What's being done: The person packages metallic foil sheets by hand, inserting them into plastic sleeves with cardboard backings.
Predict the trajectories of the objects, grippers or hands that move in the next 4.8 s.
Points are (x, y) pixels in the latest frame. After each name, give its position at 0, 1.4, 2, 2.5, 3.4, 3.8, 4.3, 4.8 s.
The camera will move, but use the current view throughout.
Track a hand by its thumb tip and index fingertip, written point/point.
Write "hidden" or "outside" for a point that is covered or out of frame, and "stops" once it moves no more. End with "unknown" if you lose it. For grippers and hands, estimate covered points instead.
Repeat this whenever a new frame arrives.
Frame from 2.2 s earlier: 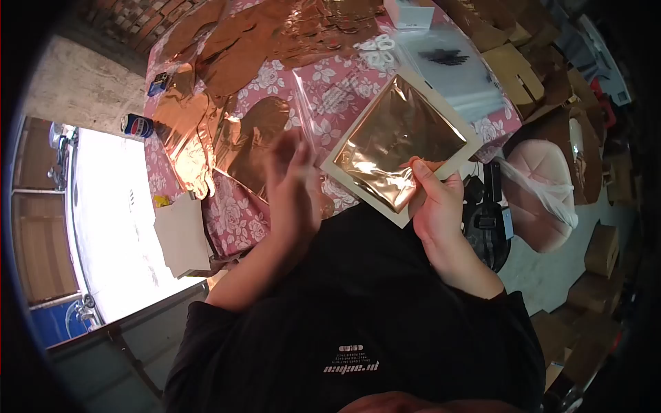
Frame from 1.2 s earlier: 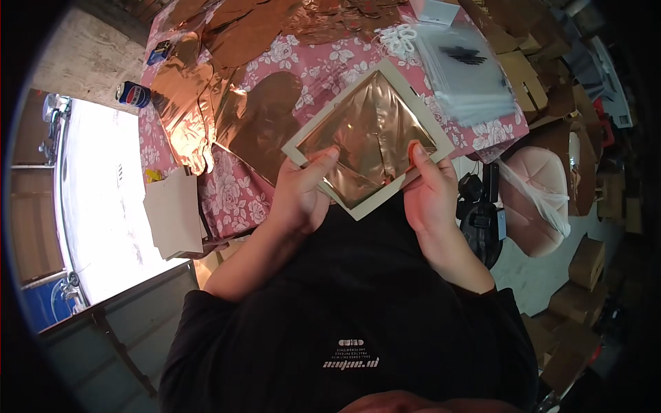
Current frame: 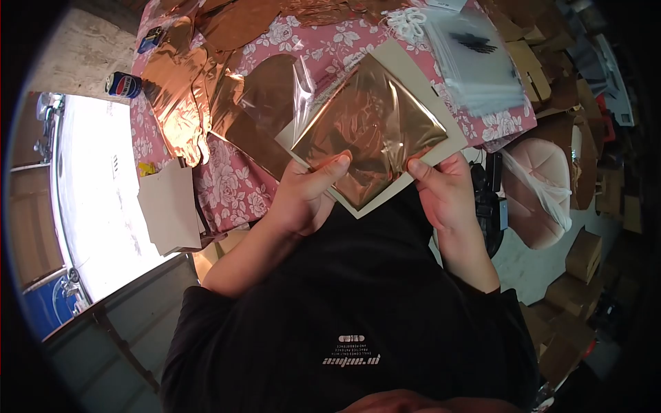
folded copper foil with cardboard backing: (370, 130) (367, 124) (364, 122) (370, 124) (360, 121) (357, 117) (354, 108) (352, 103)
clear plastic sleeve with printed warning: (336, 108) (333, 114) (337, 111) (340, 115) (350, 118) (347, 114) (350, 107) (351, 101)
left hand: (345, 159)/(346, 132) (340, 152)/(338, 145) (338, 162)/(342, 150) (341, 161)/(341, 152) (349, 163)/(349, 133) (348, 167)/(350, 135) (348, 163)/(356, 142) (346, 154)/(355, 134)
right hand: (411, 170)/(411, 145) (405, 161)/(401, 145) (409, 152)/(407, 147) (416, 150)/(415, 143) (420, 144)/(414, 130) (409, 147)/(412, 135) (378, 167)/(396, 130) (356, 174)/(382, 130)

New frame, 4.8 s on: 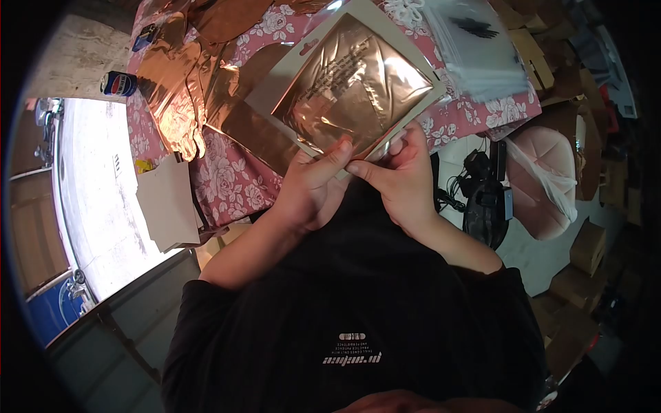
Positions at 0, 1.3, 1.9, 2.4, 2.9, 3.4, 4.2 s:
folded copper foil with cardboard backing: (348, 88) (346, 94) (350, 140) (337, 152) (333, 153) (329, 159) (326, 148)
clear plastic sleeve with printed warning: (348, 88) (346, 94) (350, 140) (337, 152) (333, 153) (329, 159) (326, 148)
left hand: (343, 141)/(352, 120) (320, 139)/(324, 112) (278, 130)/(285, 122) (268, 138)/(277, 138) (258, 130)/(270, 135) (256, 143)/(270, 139) (259, 138)/(269, 136)
right hand: (354, 163)/(381, 115) (394, 140)/(392, 123) (412, 145)/(409, 141) (399, 156)/(398, 159) (395, 156)/(393, 162) (383, 156)/(385, 162) (381, 149)/(383, 158)

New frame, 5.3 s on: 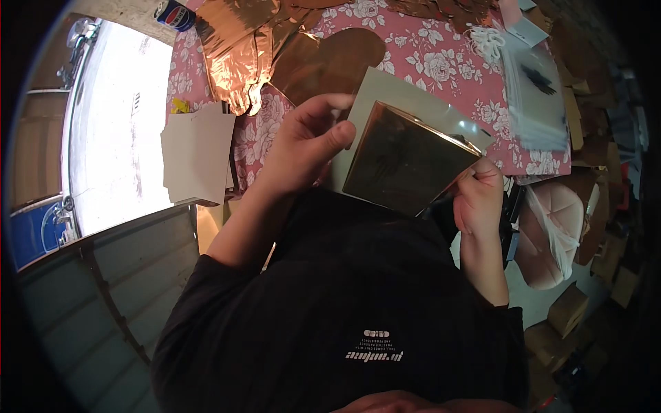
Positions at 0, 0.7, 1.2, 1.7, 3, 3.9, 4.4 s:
folded copper foil with cardboard backing: (407, 147) (409, 147) (419, 138) (420, 141) (408, 136) (392, 117) (404, 98)
clear plastic sleeve with printed warning: (407, 147) (409, 147) (419, 138) (420, 141) (411, 137) (396, 118) (407, 99)
left hand: (353, 120)/(360, 116) (351, 135)/(348, 141) (357, 146)/(360, 143) (359, 150)/(364, 151) (357, 139)/(358, 131) (373, 136)/(364, 113) (376, 95)/(371, 44)
right hand: (458, 163)/(454, 165) (452, 173)/(447, 172) (456, 171)/(454, 169) (446, 185)/(447, 177) (453, 179)/(451, 159) (431, 182)/(453, 133) (549, 29)/(552, 25)

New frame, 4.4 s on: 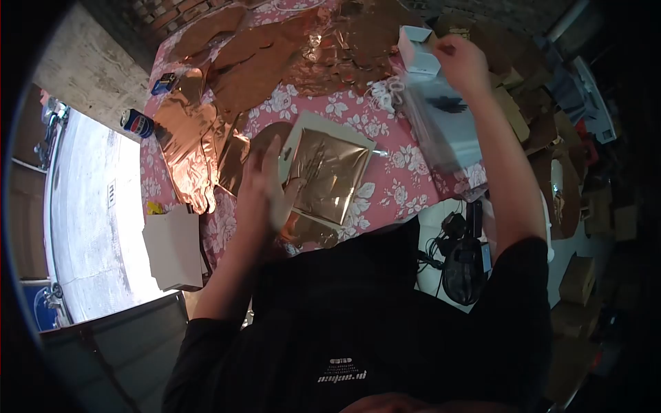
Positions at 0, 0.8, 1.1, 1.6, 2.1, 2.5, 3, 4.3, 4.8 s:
folded copper foil with cardboard backing: (325, 171) (322, 165) (322, 165) (322, 165) (322, 165) (322, 165) (319, 168) (324, 171) (361, 205)
clear plastic sleeve with printed warning: (327, 171) (322, 165) (322, 165) (322, 165) (322, 165) (322, 165) (319, 168) (324, 171) (361, 205)
left hand: (294, 180)/(279, 142) (349, 206)/(349, 184) (355, 200)/(357, 180) (347, 205)/(352, 191) (349, 203)/(354, 191) (360, 195)/(365, 178) (362, 195)/(364, 185) (368, 203)/(373, 191) (377, 178)/(385, 137)
right hand: (435, 54)/(439, 48) (425, 37)/(421, 37) (418, 43)/(413, 41) (421, 43)/(424, 39) (419, 50)/(417, 45) (437, 52)/(438, 48) (401, 208)/(404, 202) (387, 192)/(390, 173) (402, 169)/(413, 144)

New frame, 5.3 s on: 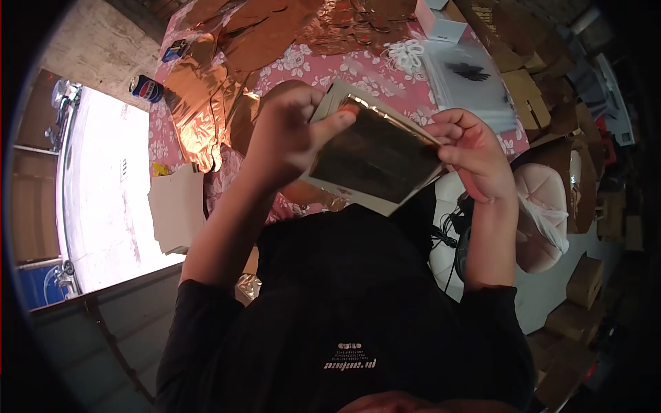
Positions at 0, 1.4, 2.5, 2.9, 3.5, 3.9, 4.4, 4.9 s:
folded copper foil with cardboard backing: (374, 151) (377, 213) (365, 210) (353, 190) (370, 181) (373, 187) (373, 187) (328, 215)
clear plastic sleeve with printed warning: (374, 151) (375, 214) (363, 211) (353, 190) (370, 181) (373, 187) (373, 187) (328, 215)
left hand: (349, 117)/(338, 120) (351, 154)/(363, 149) (345, 149)/(350, 143) (181, 107)/(183, 101) (250, 243)/(250, 240) (245, 213)/(243, 208) (241, 234)/(235, 225) (218, 223)/(227, 196)
right hand: (444, 145)/(435, 111) (378, 187)/(373, 151) (363, 184)/(356, 153) (396, 163)/(397, 138) (408, 145)/(405, 123) (398, 153)/(395, 128) (407, 150)/(403, 127) (350, 177)/(343, 155)

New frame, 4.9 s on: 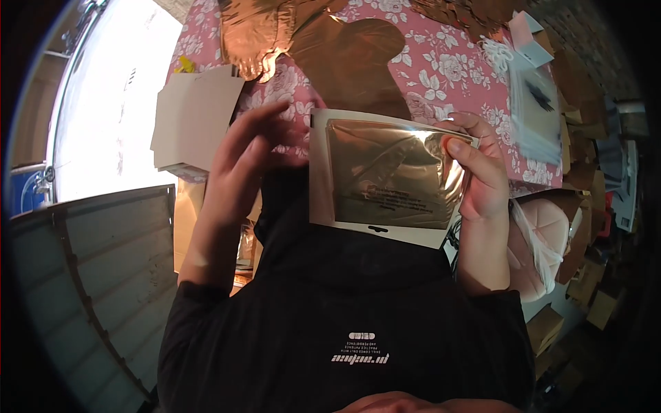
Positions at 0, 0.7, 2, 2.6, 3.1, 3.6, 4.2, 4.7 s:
folded copper foil with cardboard backing: (390, 176) (384, 187) (375, 163) (305, 233) (202, 251) (206, 247) hidden hidden
clear plastic sleeve with printed warning: (390, 176) (384, 187) (375, 163) (305, 233) (202, 251) (206, 247) hidden hidden
flat copper foil cutout with rounded lobe: (349, 64) (349, 64) (349, 64) (349, 64) (349, 64) (349, 64) (349, 73) (350, 86)
left hand: (272, 139)/(290, 110) (316, 136)/(336, 129) (306, 158)/(302, 106) (234, 285)/(234, 281) (182, 262)/(179, 260) (151, 186)/(136, 182) outside outside
right hand: (456, 144)/(453, 117) (453, 159)/(448, 146) (434, 164)/(436, 119) (310, 265)/(300, 238) (371, 178)/(370, 152) (372, 179)/(375, 137) (392, 126)/(396, 91) (402, 43)/(402, 20)

